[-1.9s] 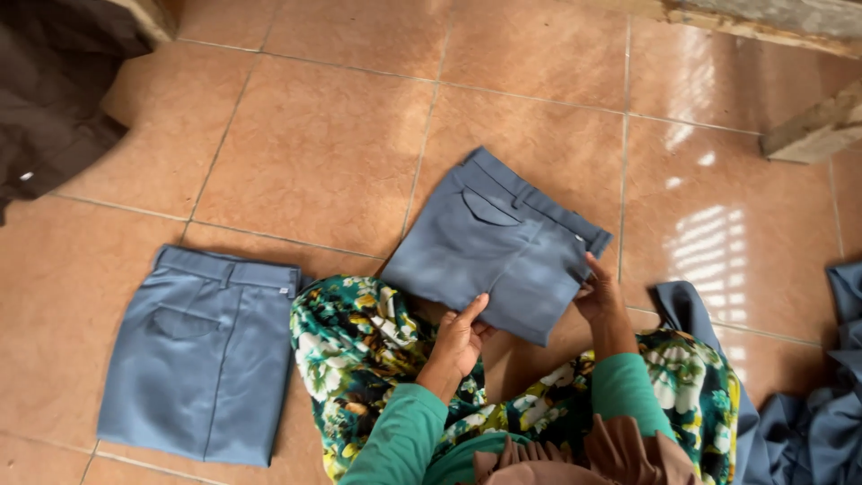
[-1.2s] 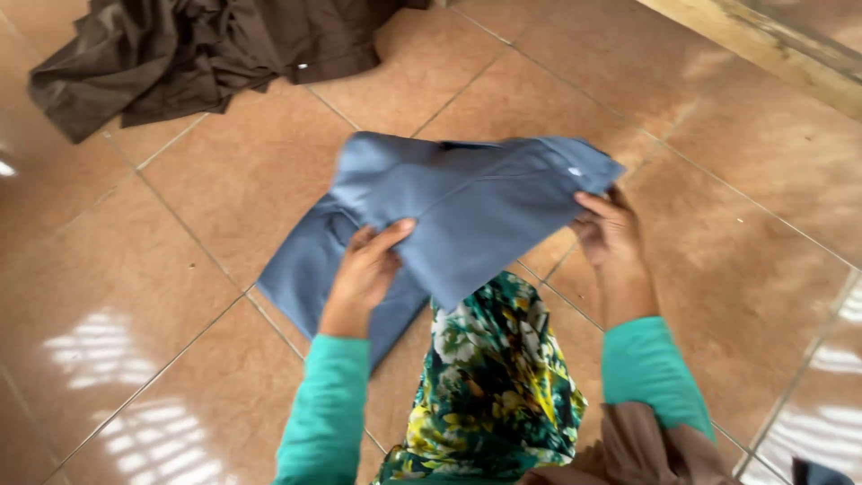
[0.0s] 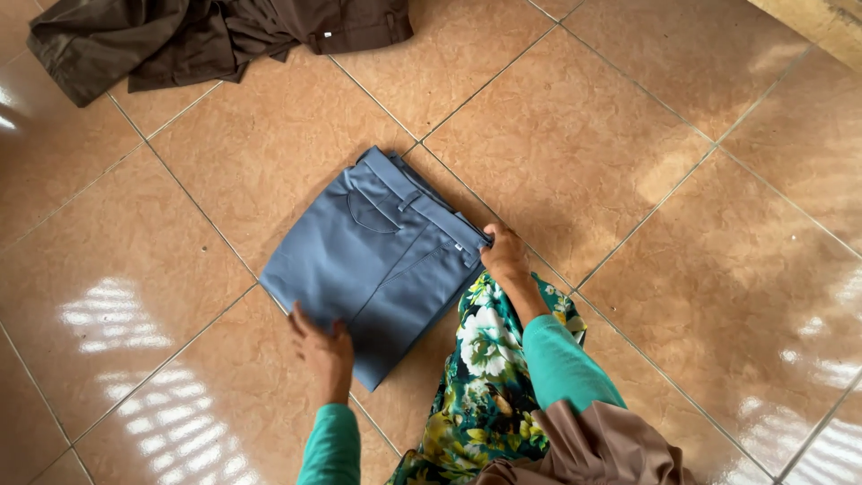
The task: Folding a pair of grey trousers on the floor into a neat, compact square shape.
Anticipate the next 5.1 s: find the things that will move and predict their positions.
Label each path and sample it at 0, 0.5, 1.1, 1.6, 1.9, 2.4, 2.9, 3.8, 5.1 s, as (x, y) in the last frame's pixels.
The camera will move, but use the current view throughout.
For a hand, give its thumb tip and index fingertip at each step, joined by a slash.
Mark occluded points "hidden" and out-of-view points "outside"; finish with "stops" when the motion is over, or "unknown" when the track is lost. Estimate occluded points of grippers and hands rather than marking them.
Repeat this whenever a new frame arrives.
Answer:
folded grey trousers: (373, 265) (488, 237) stops
left hand: (340, 321)/(298, 301) (458, 239)/(433, 212) (601, 260)/(586, 231) (700, 375)/(690, 341) outside/(835, 454) outside outside outside outside
right hand: (482, 247)/(486, 232) (479, 237)/(491, 208) (612, 276)/(636, 254) (717, 392)/(743, 382) outside outside outside outside outside

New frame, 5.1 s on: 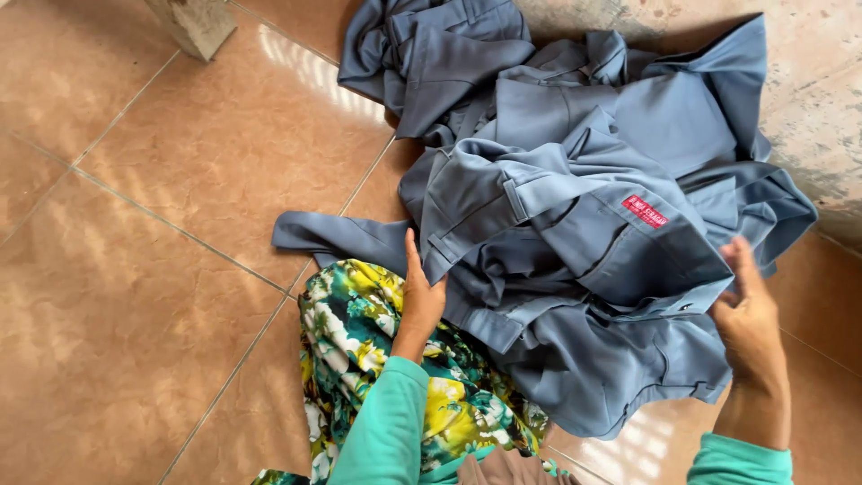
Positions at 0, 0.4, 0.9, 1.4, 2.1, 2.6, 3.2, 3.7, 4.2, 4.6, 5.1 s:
grey trousers with red label: (579, 263) (506, 261) (425, 307) (397, 331) (341, 310) (265, 339) (234, 355) (209, 382) (170, 400) (142, 422) outside
left hand: (446, 279)/(409, 234) (353, 308)/(329, 256) (209, 406)/(199, 370) (163, 420)/(139, 406) (120, 431)/(109, 422) outside outside outside outside outside/(150, 482) outside
right hand: (708, 298)/(729, 248) (593, 204)/(597, 189) (279, 308)/(280, 292) (185, 444)/(153, 420) (221, 420)/(175, 401) (195, 467)/(147, 471) (174, 483)/(158, 472) (194, 467)/(188, 457) (179, 468)/(130, 466) (182, 466)/(157, 464) (187, 436)/(173, 441)

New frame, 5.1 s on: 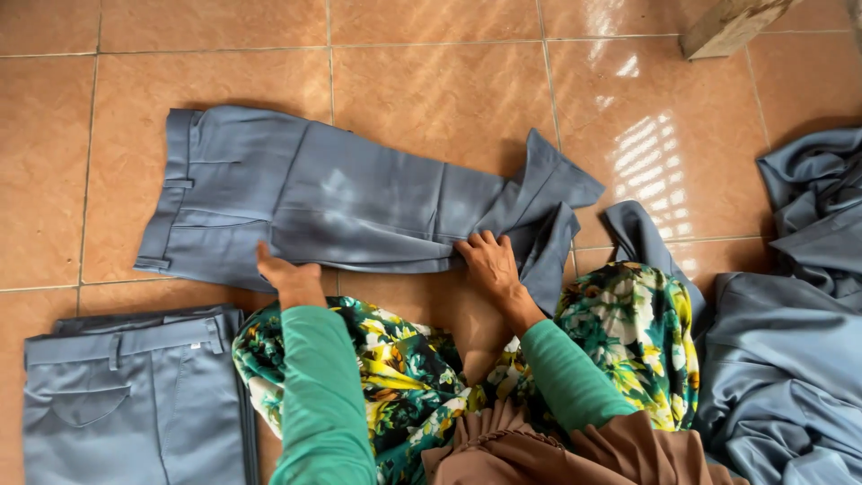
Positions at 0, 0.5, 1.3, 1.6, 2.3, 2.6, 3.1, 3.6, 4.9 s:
grey trousers with red label: (370, 202) (373, 203) (327, 205) (348, 203) (364, 205) (361, 201) (359, 208) (360, 214) (353, 200)
left hand: (258, 237)/(273, 246) (385, 225)/(391, 243) (258, 228)/(269, 223) (292, 240)/(296, 264) (407, 251)/(426, 259) (376, 240)/(378, 251) (360, 261)/(355, 272) (369, 268)/(371, 280) (438, 202)/(433, 175)
right hand: (471, 257)/(459, 249) (466, 256)/(459, 246) (464, 273)/(458, 239) (495, 244)/(500, 229) (548, 174)/(553, 180) (554, 226)/(563, 230) (551, 223)/(559, 221) (554, 232)/(563, 223) (467, 192)/(473, 165)

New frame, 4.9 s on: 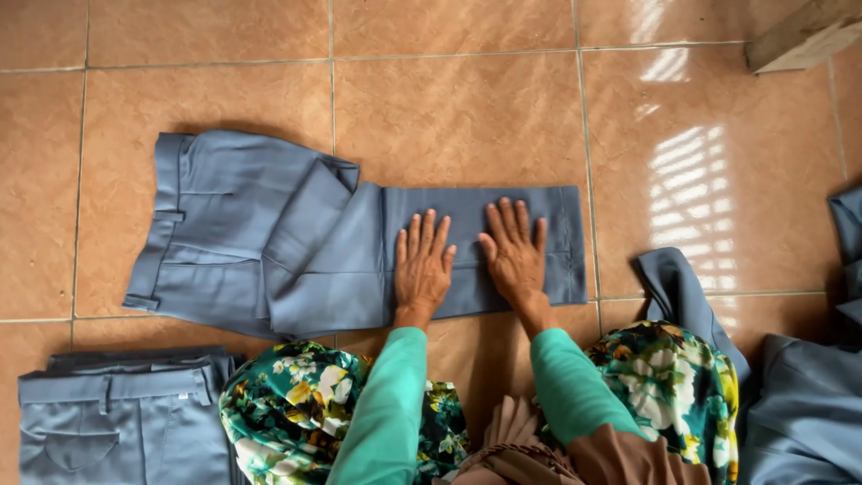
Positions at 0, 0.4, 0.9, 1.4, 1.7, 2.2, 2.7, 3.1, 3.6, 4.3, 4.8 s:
grey trousers with red label: (357, 247) (347, 245) (351, 244) (360, 245) (371, 245) (460, 270) (430, 262) (394, 253) (396, 255) (389, 245) (384, 243)
left hand: (451, 247)/(445, 217) (412, 240)/(396, 212) (437, 255)/(425, 227) (410, 268)/(393, 244) (414, 274)/(397, 254) (548, 298)/(537, 276) (558, 270)/(558, 261) (399, 265)/(388, 266) (412, 284)/(389, 261) (427, 259)/(414, 230) (423, 259)/(409, 231)
right hand: (483, 238)/(491, 207) (534, 232)/(547, 204) (521, 244)/(536, 216) (554, 248)/(588, 236) (563, 252)/(582, 243) (775, 280)/(767, 234) (620, 243)/(635, 201) (475, 267)/(489, 238) (540, 272)/(554, 245) (546, 231)/(563, 204) (528, 267)/(544, 238)

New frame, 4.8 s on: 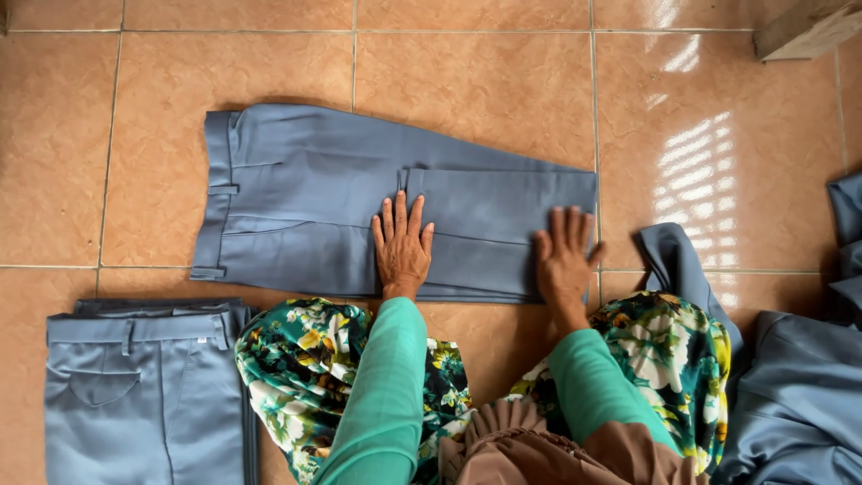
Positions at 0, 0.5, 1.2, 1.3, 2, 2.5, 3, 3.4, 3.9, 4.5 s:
grey trousers with red label: (395, 209) (401, 209) (419, 217) (439, 227) (485, 258) (458, 249) (470, 234) (494, 232) (488, 225) (484, 222)
left hand: (431, 226)/(420, 198) (443, 276)/(423, 245) (459, 276)/(443, 250) (476, 280)/(462, 256) (472, 246)/(495, 243) (399, 257)/(380, 254) (403, 282)/(387, 274) (417, 281)/(407, 278) (439, 259)/(424, 232) (433, 259)/(420, 231)
right hand: (533, 238)/(550, 212) (567, 228)/(584, 205) (615, 248)/(622, 259) (635, 251)/(645, 263) (553, 282)/(554, 253) (510, 269)/(511, 247) (521, 258)/(525, 230) (543, 237)/(551, 216) (500, 233)/(501, 207) (486, 204)/(492, 168)

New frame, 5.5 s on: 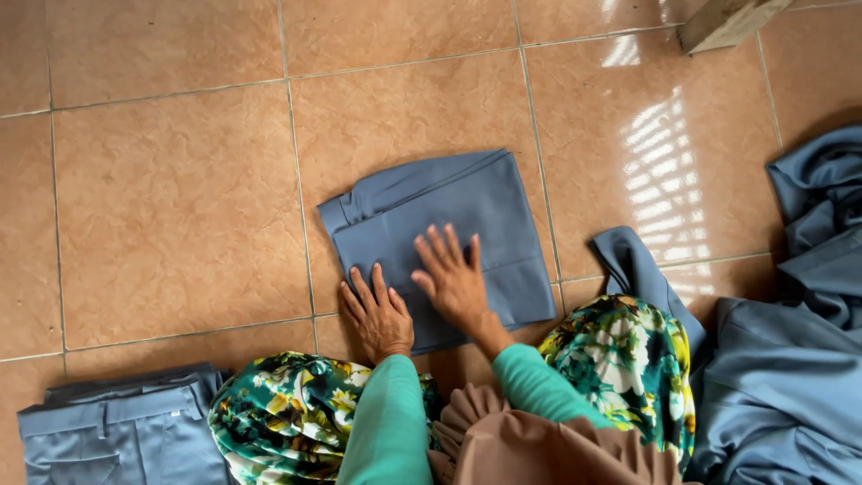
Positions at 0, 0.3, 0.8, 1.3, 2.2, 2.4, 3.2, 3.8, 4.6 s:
grey trousers with red label: (438, 249) (435, 254) (449, 266) (458, 271) (433, 277) (436, 270) (422, 271) (435, 305) outside
left hand: (389, 286)/(375, 263) (388, 292)/(373, 269) (399, 307)/(352, 286) (415, 315)/(384, 308) (469, 337)/(482, 358) (446, 335)/(449, 347) (434, 339)/(414, 337) (389, 387)/(375, 362) outside
right hand: (419, 268)/(425, 232) (487, 277)/(496, 247) (505, 281)/(511, 248) (503, 349)/(502, 286) (495, 309)/(516, 288) (498, 319)/(519, 289) (480, 320)/(494, 302) (521, 239)/(522, 237) (187, 440)/(174, 404)

